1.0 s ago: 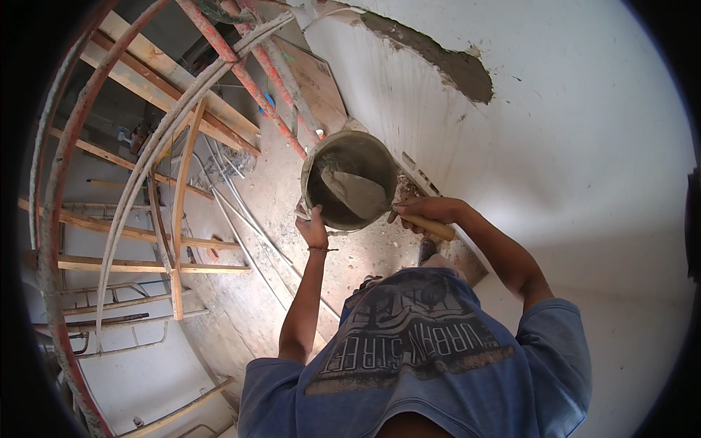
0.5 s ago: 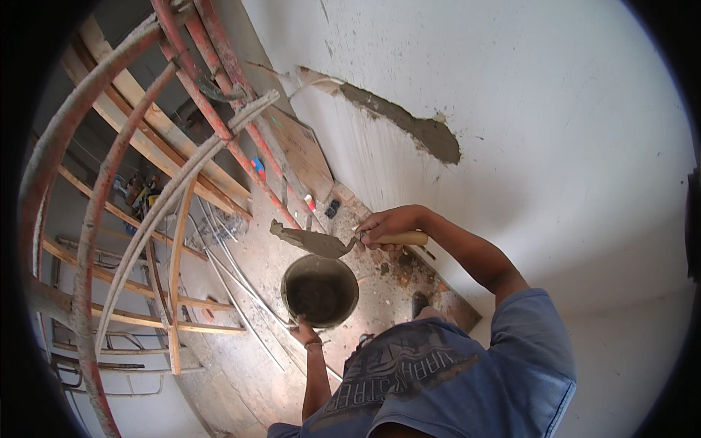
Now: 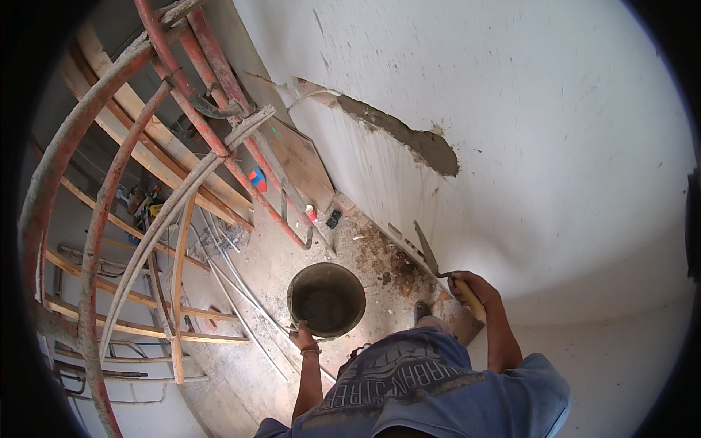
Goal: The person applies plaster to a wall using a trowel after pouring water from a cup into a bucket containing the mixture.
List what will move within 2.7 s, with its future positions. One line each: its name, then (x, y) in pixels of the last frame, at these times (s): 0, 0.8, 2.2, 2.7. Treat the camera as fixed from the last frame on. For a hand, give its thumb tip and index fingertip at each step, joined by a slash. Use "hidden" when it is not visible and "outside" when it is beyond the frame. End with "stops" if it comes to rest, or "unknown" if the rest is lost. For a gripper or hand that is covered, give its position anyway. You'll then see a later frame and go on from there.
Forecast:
round plaster bucket: (326, 300) (342, 312) (338, 317) (334, 316)
trowel with wooden handle: (442, 275) (388, 157) (377, 151) (411, 168)
left hand: (303, 322)/(303, 322) (320, 331)/(319, 330) (316, 337)/(317, 340) (310, 335)/(310, 339)
right hand: (455, 275)/(450, 281) (378, 167)/(379, 169) (371, 155)/(372, 158) (402, 172)/(403, 177)

